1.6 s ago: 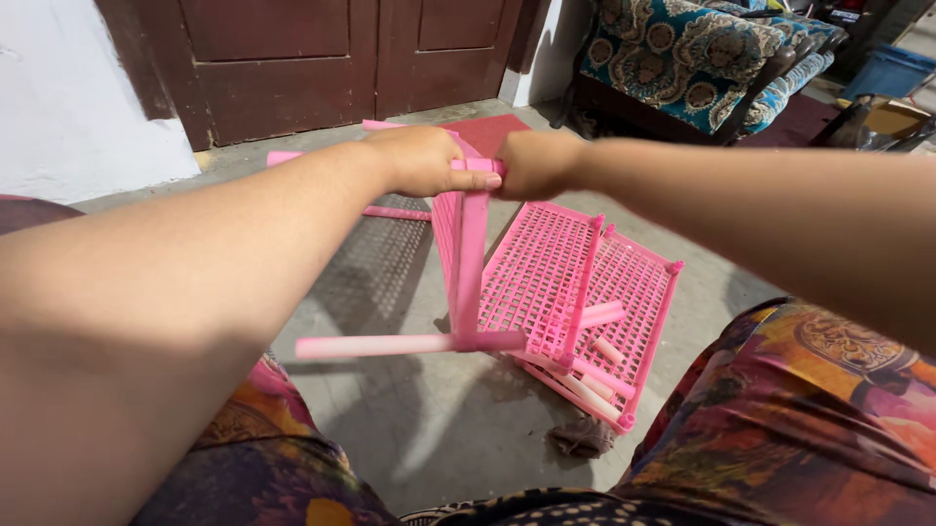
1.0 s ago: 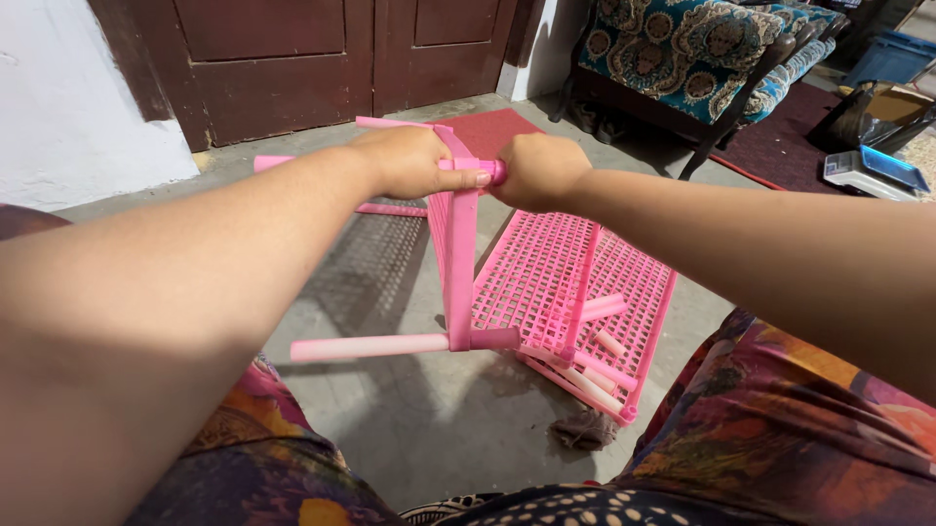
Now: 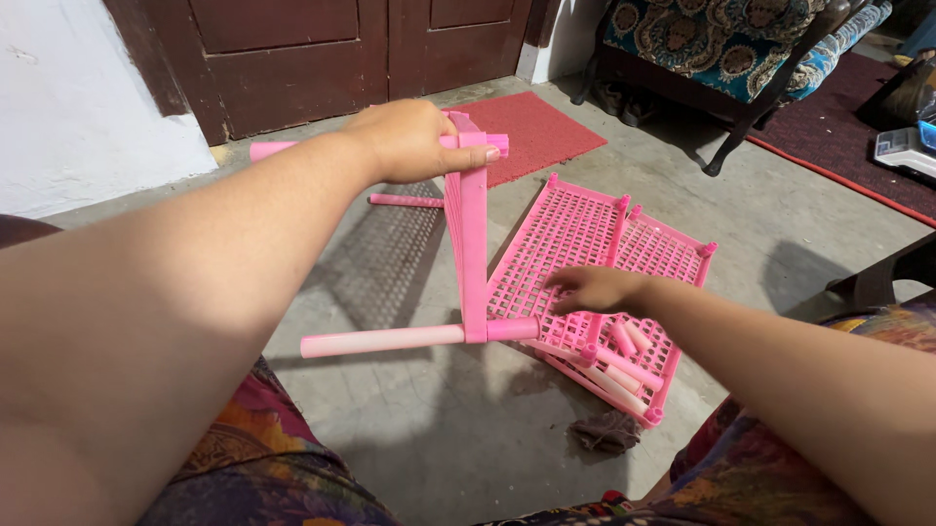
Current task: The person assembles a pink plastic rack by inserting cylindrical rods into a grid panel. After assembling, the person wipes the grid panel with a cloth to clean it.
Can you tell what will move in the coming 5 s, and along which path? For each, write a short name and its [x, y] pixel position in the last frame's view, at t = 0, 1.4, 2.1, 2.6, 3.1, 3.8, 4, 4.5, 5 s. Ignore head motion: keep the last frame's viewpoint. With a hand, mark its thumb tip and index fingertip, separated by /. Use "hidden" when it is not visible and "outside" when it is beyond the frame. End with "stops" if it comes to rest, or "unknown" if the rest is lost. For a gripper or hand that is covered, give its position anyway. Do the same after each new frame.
pink plastic grid panel: [467, 226] [470, 110] [478, 106] [489, 118] [502, 113] [466, 107] [467, 103] [435, 66] [327, 80]
short pink tube: [512, 330] hidden hidden hidden [501, 224] [608, 289] [643, 307] hidden hidden
long pale pink rod: [382, 340] [319, 201] [325, 200] [325, 194] [332, 182] [424, 174] [437, 183] [455, 142] [489, 129]
long pink rod: [278, 149] outside outside outside outside outside outside [236, 6] [228, 135]
long bright pink rod: [407, 200] [405, 118] [416, 112] [428, 102] [436, 107] [417, 129] [418, 126] [374, 102] hidden
left hand: [497, 163]/[443, 175] [499, 198]/[446, 235] [494, 198]/[447, 239] [494, 210]/[440, 242] [499, 210]/[445, 239] [450, 192]/[437, 184] [461, 198]/[441, 205] [474, 154]/[459, 160] [491, 93]/[486, 88]
right hand: [560, 312]/[547, 291] [490, 234]/[499, 223] [489, 233]/[502, 227] [485, 258]/[498, 254] [488, 257]/[504, 256] [599, 271]/[606, 274] [637, 290]/[643, 300] [457, 269]/[451, 240] [456, 149]/[476, 177]

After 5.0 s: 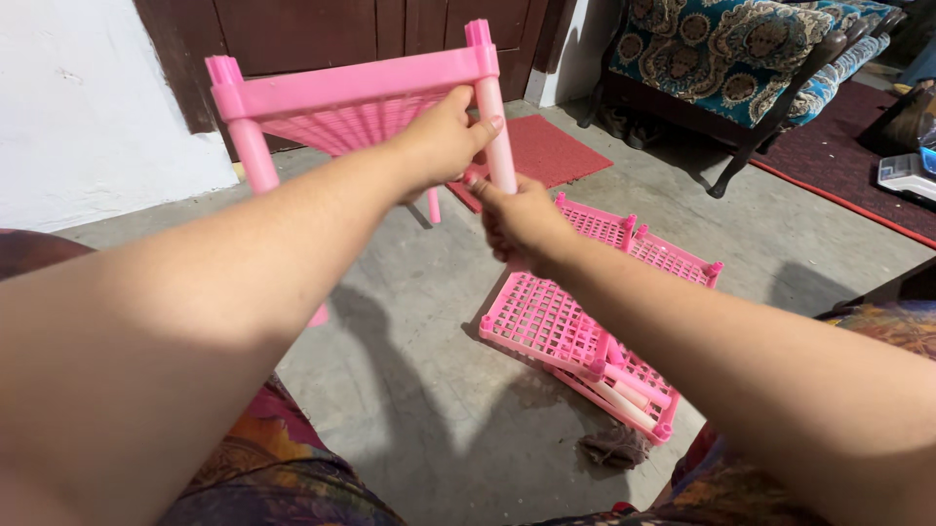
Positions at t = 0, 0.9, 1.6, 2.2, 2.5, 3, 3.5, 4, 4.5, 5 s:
pink plastic grid panel: [351, 114] [352, 202] [355, 243] [352, 230] [349, 231] [333, 228] [346, 231] [375, 218] stops
long pale pink rod: [500, 158] [491, 188] [499, 199] [495, 203] [492, 190] [473, 200] [478, 198] [475, 198] [471, 191] [464, 178]
long pink rod: [259, 164] [352, 334] [382, 341] [368, 339] [378, 335] [354, 335] [370, 341] [371, 342] [376, 350] [380, 342]
long light pink rod: [434, 205] [402, 220] [425, 220] [427, 219] [426, 213] [419, 214] [431, 215] [446, 214] [444, 226] [451, 224]
long bright pink rod: hidden hidden [472, 147] [483, 157] [476, 141] [480, 155] [488, 152] [504, 153] [486, 151] [493, 148]
left hand: [503, 126]/[497, 120] [416, 161]/[409, 144] [422, 184]/[421, 172] [415, 186]/[409, 182] [411, 176]/[410, 161] [397, 178]/[397, 170] [400, 188]/[394, 174] [399, 190]/[389, 180] [391, 190]/[384, 182] [391, 182]/[383, 177]
right hand: [470, 176]/[488, 202] [467, 221]/[505, 234] [479, 228]/[525, 247] [469, 236]/[520, 240] [467, 213]/[500, 234] [453, 233]/[505, 233] [449, 224]/[501, 233] [450, 225]/[487, 239] [450, 221]/[499, 226] [446, 213]/[486, 219]

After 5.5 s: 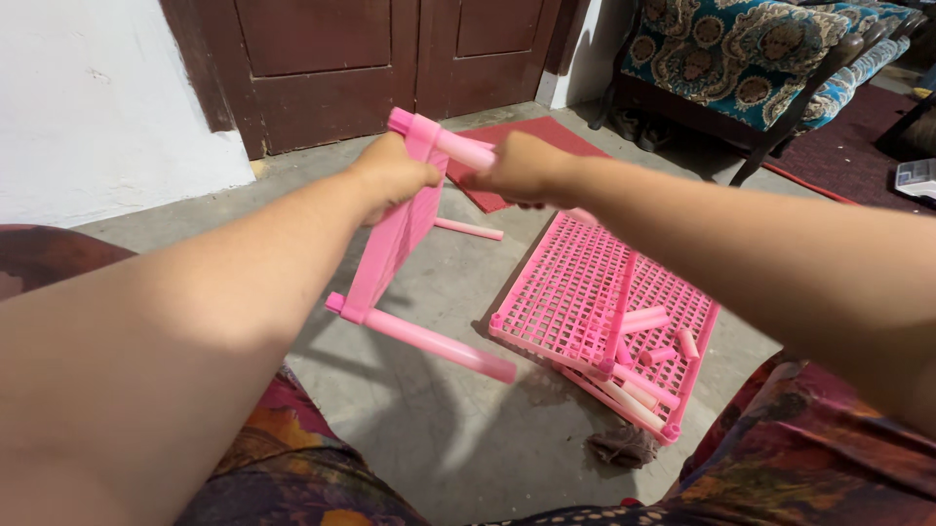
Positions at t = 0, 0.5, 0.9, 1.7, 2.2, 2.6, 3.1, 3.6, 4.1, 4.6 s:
pink plastic grid panel: [398, 226] [411, 243] [408, 251] [389, 244] [384, 243] [457, 130] [448, 151] [426, 244] [429, 232] [445, 242]
long pale pink rod: [480, 158] [525, 193] [547, 212] [517, 231] [527, 241] [534, 265] [517, 260] [472, 208] [463, 304] [457, 317]
long pink rod: [440, 346] [443, 354] [456, 361] [396, 354] [409, 340] [395, 316] [383, 327] [467, 368] [485, 413] [489, 396]
long light pink rod: [468, 229] [487, 229] [488, 228] hidden hidden hidden hidden hidden [464, 219] [497, 206]
long bright pink rod: hidden hidden hidden [504, 140] [526, 144] [520, 116] [539, 154] [487, 140] [474, 141] [511, 138]
left hand: [441, 177]/[432, 165] [427, 195]/[411, 166] [445, 208]/[446, 194] [421, 205]/[421, 192] [418, 207]/[413, 197] [422, 192]/[428, 166] [418, 208]/[418, 191] [452, 182]/[458, 197] [453, 284]/[454, 284] [453, 285]/[429, 257]
right hand: [460, 185]/[498, 187] [462, 191]/[476, 198] [463, 199]/[471, 187] [429, 211]/[469, 194] [434, 197]/[458, 209] [442, 189]/[466, 211] [433, 207]/[467, 216] [461, 236]/[481, 239] [451, 330]/[481, 331] [449, 347]/[483, 337]

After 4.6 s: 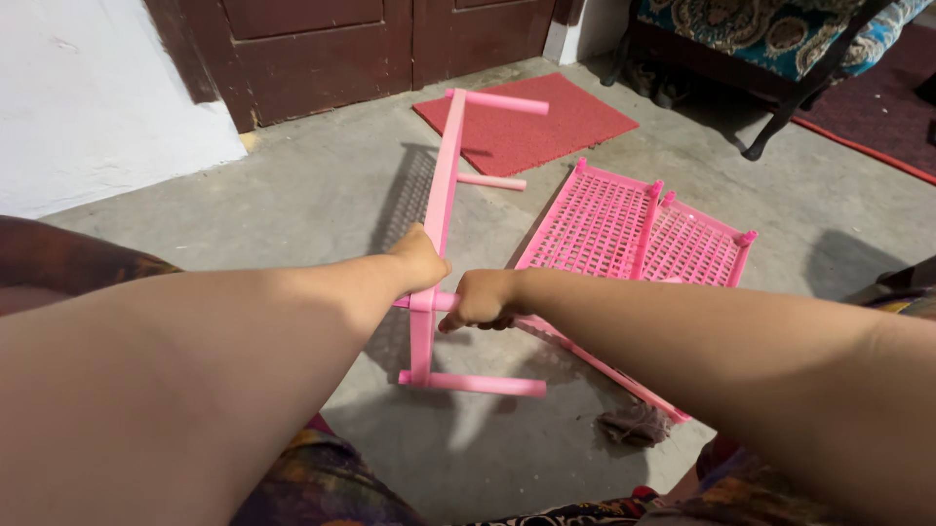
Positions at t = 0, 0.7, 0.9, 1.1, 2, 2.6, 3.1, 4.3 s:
long pale pink rod: [450, 302] [470, 313] [472, 316] [503, 320] [467, 315] [510, 318] [513, 319] [626, 336]
long pink rod: [487, 386] [491, 363] stops
left hand: [446, 266]/[419, 236] [458, 265]/[433, 248] [456, 268]/[430, 250] [454, 270]/[429, 252] [447, 276]/[425, 251] [445, 274]/[424, 251] [444, 278]/[423, 255] [447, 286]/[423, 254]
right hand: [443, 335]/[479, 323] [466, 328]/[491, 329] [460, 338]/[494, 334] [463, 343]/[500, 328] [462, 331]/[483, 329] [458, 346]/[492, 323] [467, 325]/[483, 330] [636, 310]/[635, 315]

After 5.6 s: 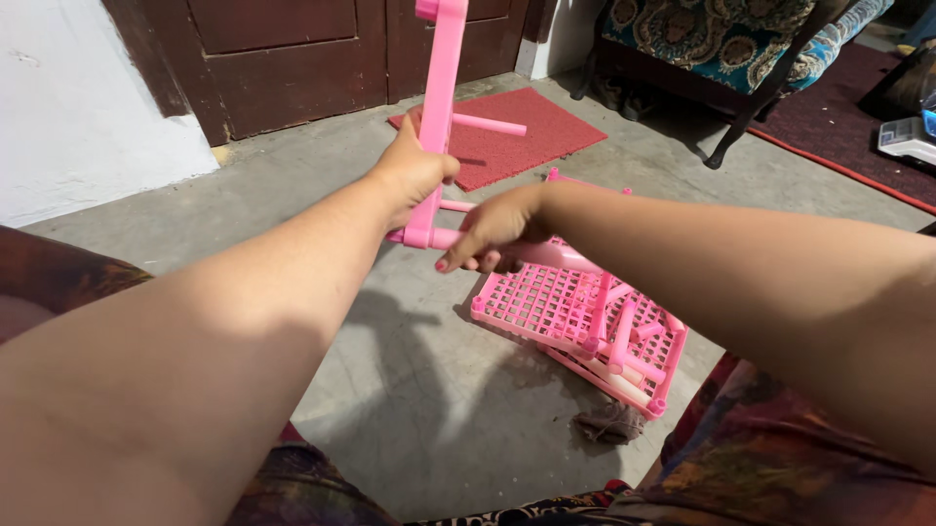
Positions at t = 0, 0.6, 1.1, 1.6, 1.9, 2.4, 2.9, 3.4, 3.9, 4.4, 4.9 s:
pink plastic grid panel: [436, 124] [458, 126] [452, 139] [445, 136] [452, 138] [437, 145] [438, 144] [413, 126] [406, 144] [368, 144] [349, 131]
long pink rod: [526, 250] [473, 249] [523, 280] [450, 257] [524, 282] [436, 261] [562, 318] [592, 325] [627, 334] [669, 344] [669, 344]
long light pink rod: [459, 206] [486, 203] [489, 210] [492, 203] [493, 207] [489, 206] [495, 207] [509, 201] [530, 220] [483, 259] [523, 270]
long bright pink rod: [490, 124] [499, 118] [506, 126] [504, 117] [514, 123] [506, 123] [519, 125] [492, 116] [471, 163] [392, 238] [418, 310]
left hand: [456, 173]/[444, 109] [473, 187]/[467, 130] [460, 198]/[476, 141] [461, 198]/[467, 148] [459, 200]/[472, 152] [441, 202]/[451, 156] [436, 200]/[449, 153] [407, 132]/[408, 75] [299, 27]/[305, 10] outside/[241, 1] [463, 159]/[446, 186]
right hand: [438, 277]/[474, 269] [463, 268]/[485, 266] [439, 293]/[475, 283] [445, 277]/[469, 274] [441, 296]/[479, 287] [441, 279]/[458, 278] [513, 298]/[525, 300] [636, 299]/[653, 296] [503, 294]/[512, 236] [428, 205]/[432, 196] [424, 132]/[432, 143]

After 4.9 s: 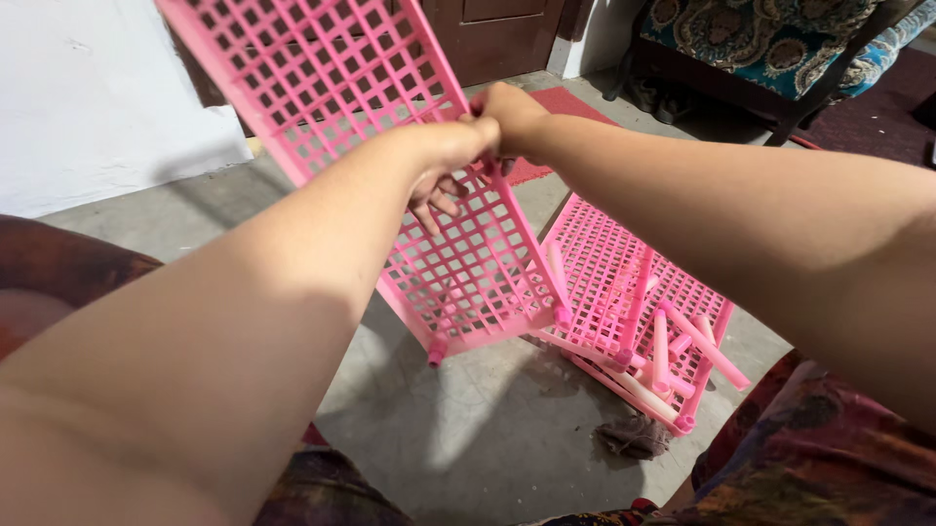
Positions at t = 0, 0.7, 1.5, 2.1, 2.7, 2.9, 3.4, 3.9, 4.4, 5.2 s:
pink plastic grid panel: [388, 124] [482, 202] [439, 199] [410, 192] [394, 192] [404, 193] [415, 200] [420, 195] [443, 176] [457, 169]
long light pink rod: [556, 272] [553, 361] [553, 220] [535, 158] [506, 180] [511, 169] [519, 184] [527, 196] [614, 321] hidden
long bright pink rod: [446, 307] [530, 398] [395, 349] [384, 326] [358, 319] [383, 323] [390, 323] [396, 322] [473, 310] [512, 282]
left hand: [502, 155]/[481, 183] [485, 238]/[481, 236] [475, 153]/[465, 138] [428, 141]/[432, 129] [419, 145]/[420, 143] [422, 144]/[426, 137] [432, 154]/[438, 144] [439, 153]/[439, 145] [418, 136]/[421, 123] [450, 92]/[449, 92]
right hand: [462, 127]/[469, 138] [498, 241]/[493, 282] [521, 152]/[524, 197] [442, 125]/[500, 157] [434, 144]/[465, 162] [442, 154]/[477, 166] [441, 161]/[478, 175] [461, 168]/[493, 186] [600, 303]/[603, 309] [485, 312]/[497, 306]

